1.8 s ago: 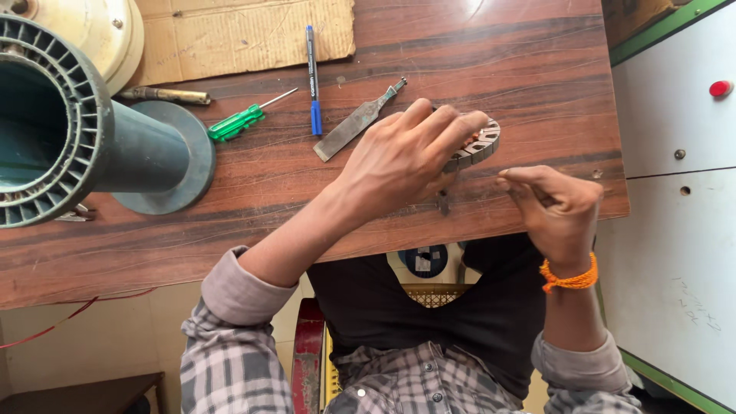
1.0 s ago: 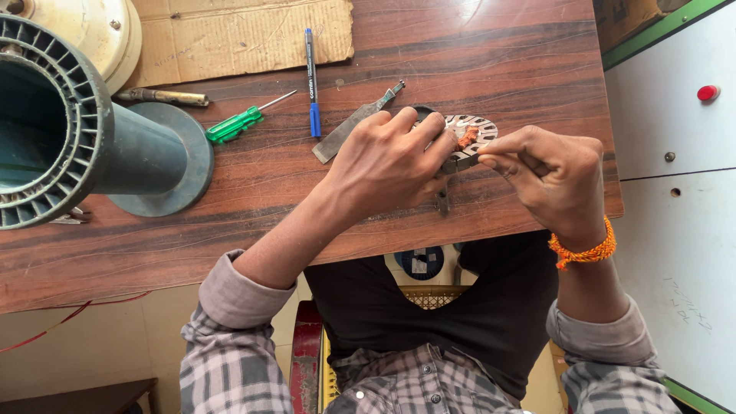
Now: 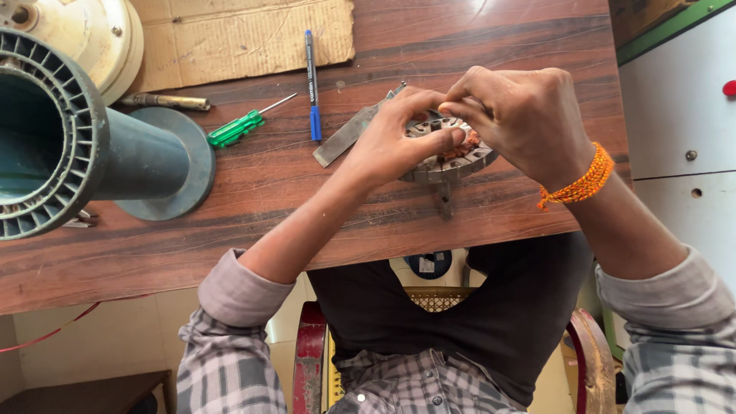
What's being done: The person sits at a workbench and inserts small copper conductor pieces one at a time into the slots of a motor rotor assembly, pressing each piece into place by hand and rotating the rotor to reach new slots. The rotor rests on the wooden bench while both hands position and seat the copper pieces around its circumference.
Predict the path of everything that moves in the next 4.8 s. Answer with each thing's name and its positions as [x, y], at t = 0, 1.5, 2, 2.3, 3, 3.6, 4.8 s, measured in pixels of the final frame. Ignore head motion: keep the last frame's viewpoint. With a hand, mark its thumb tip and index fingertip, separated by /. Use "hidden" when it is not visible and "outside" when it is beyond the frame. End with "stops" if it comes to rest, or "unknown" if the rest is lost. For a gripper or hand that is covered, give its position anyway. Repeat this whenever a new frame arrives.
slotted metal motor rotor with shaft and copper coils: [449, 149] [468, 144] [467, 144] [465, 147] [453, 148] [446, 149] [458, 146]
thin copper wire: hidden [488, 174] [472, 165] hidden hidden [444, 163] [483, 180]
left hand: [462, 138]/[454, 109] [459, 168]/[459, 128] [452, 171]/[452, 130] [452, 174]/[453, 128] [462, 133]/[455, 106] [436, 151]/[447, 139] [443, 187]/[450, 130]
right hand: [441, 108]/[459, 100] [508, 173]/[513, 163] [487, 169]/[493, 160] [493, 164]/[504, 160] [447, 114]/[460, 104] [449, 180]/[455, 167] [505, 178]/[508, 180]

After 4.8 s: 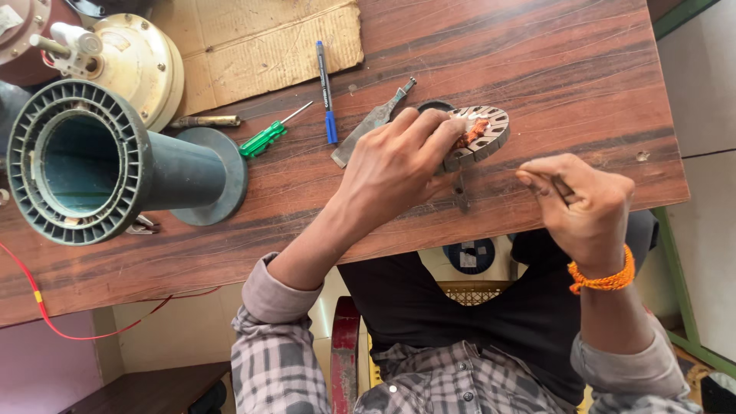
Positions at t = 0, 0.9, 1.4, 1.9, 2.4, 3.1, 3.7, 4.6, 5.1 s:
thin copper wire: [501, 168] [469, 150] hidden hidden hidden [464, 165] [502, 163] hidden hidden
left hand: [459, 178]/[459, 121] [453, 173]/[439, 135] [450, 172]/[441, 133] [455, 174]/[441, 134] [465, 130]/[464, 114] [455, 142]/[467, 130] [469, 171]/[476, 117] [470, 171]/[462, 122] [469, 126]/[469, 111]
right hand: [524, 164]/[527, 165] [486, 152]/[488, 144] [475, 136]/[477, 128] [453, 103]/[462, 93] [440, 92]/[458, 83] [462, 194]/[466, 191] [529, 162]/[523, 157] [486, 119]/[493, 115] [449, 105]/[467, 94]

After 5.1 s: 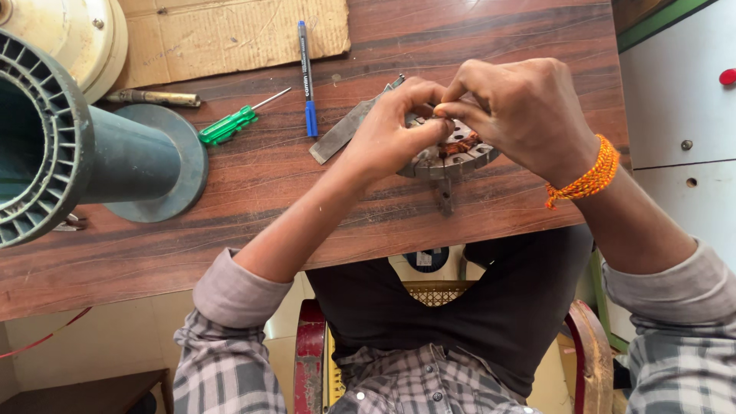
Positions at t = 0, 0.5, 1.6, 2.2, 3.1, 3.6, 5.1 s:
slotted metal motor rotor with shaft and copper coils: [449, 147] [449, 143] [469, 138] [452, 139] [451, 143] [465, 137] [442, 141]
thin copper wire: hidden [452, 163] hidden hidden [453, 166] hidden [468, 182]
left hand: [456, 131]/[453, 115] [445, 142]/[456, 136] [458, 167]/[452, 125] [465, 164]/[444, 120] [447, 145]/[456, 136] [461, 194]/[496, 152] [417, 170]/[452, 126]
right hand: [440, 108]/[459, 98] [455, 177]/[460, 166] [492, 167]/[498, 159] [462, 101]/[470, 93] [459, 195]/[464, 190] [497, 206]/[495, 199] [489, 192]/[491, 188]

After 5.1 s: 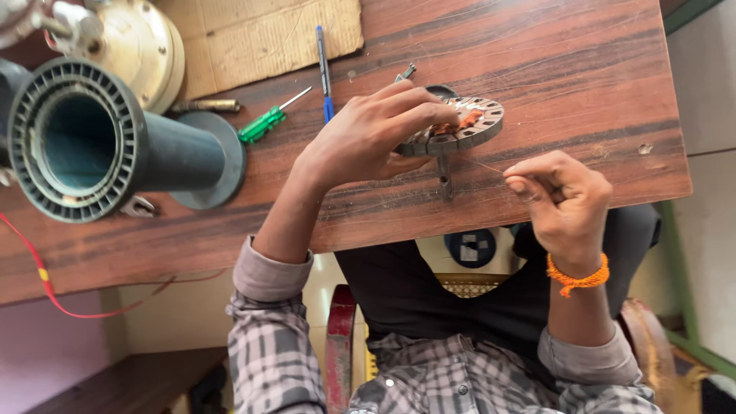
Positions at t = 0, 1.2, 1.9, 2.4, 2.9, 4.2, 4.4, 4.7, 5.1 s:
slotted metal motor rotor with shaft and copper coils: [451, 125] [467, 123] [470, 125] [471, 124] [462, 126] [453, 126] [441, 128] [457, 127] [462, 125]
thin copper wire: [485, 167] [475, 140] [476, 138] hidden hidden hidden hidden hidden hidden
left hand: [429, 156]/[457, 110] [444, 155]/[458, 118] [460, 149]/[458, 111] [460, 152]/[463, 105] [475, 102]/[469, 57] [454, 118]/[460, 104] [436, 179]/[465, 127] [452, 165]/[479, 106] [443, 151]/[483, 110]
right hand: [508, 176]/[510, 172] [505, 137]/[495, 131] [499, 135]/[495, 130] [489, 83]/[487, 78] [472, 79]/[465, 72] [496, 199]/[488, 191] [492, 222]/[497, 220] [469, 211]/[479, 213] [552, 153]/[541, 163]

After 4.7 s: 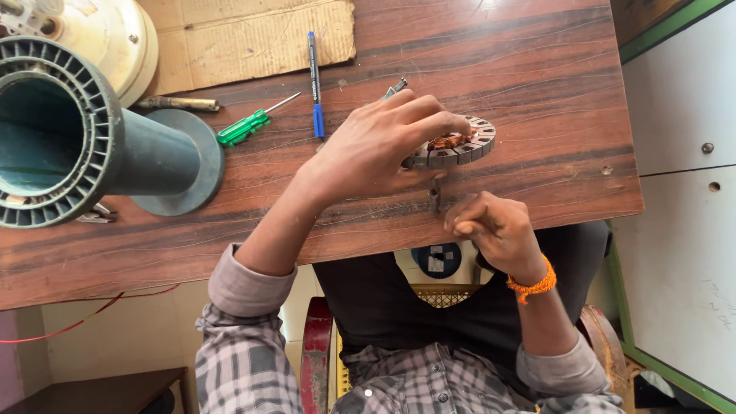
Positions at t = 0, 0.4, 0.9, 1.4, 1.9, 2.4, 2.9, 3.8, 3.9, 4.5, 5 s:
thin copper wire: hidden hidden [465, 161] hidden hidden hidden [447, 168] [437, 168] [436, 168] [436, 173] hidden
left hand: [440, 177]/[469, 123] [430, 163]/[473, 126] [434, 162]/[441, 126] [440, 152]/[434, 131] [451, 90]/[453, 75] [447, 136]/[461, 128] [440, 137]/[453, 128] [429, 142]/[445, 133] [428, 141]/[443, 134] [421, 143]/[433, 136] [435, 168]/[476, 104]
right hand: [453, 223]/[461, 225] [534, 170]/[522, 179] [523, 150]/[506, 156] [510, 117]/[503, 129] [499, 69]/[484, 78] [484, 132]/[490, 154] [486, 192]/[475, 195] [483, 196]/[471, 199] [484, 193]/[472, 196] [483, 185]/[470, 190] [509, 177]/[494, 180]

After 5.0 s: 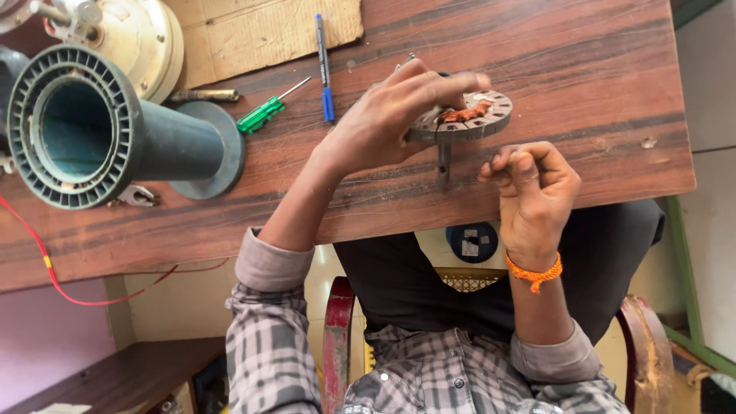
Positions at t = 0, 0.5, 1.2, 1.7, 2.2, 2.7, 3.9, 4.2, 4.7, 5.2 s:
slotted metal motor rotor with shaft and copper coils: [457, 116] [455, 72] [464, 121] [460, 126] [471, 123] [485, 121] [459, 120] stops
thin copper wire: hidden hidden hidden hidden hidden hidden [453, 132] [452, 142] [459, 153] [466, 146]
left hand: [448, 147]/[482, 76] [455, 88]/[454, 27] [448, 145]/[467, 97] [462, 175]/[457, 103] [455, 151]/[464, 120] [461, 142]/[460, 119] [454, 120]/[466, 106] stops
right hand: [527, 154]/[512, 158] [562, 99]/[546, 117] [566, 159]/[550, 167] [544, 177]/[533, 182] [556, 163]/[541, 175] [540, 69]/[535, 97] [479, 156]/[479, 166] [486, 166]/[475, 173] [497, 172]/[486, 174] [510, 163]/[501, 167]

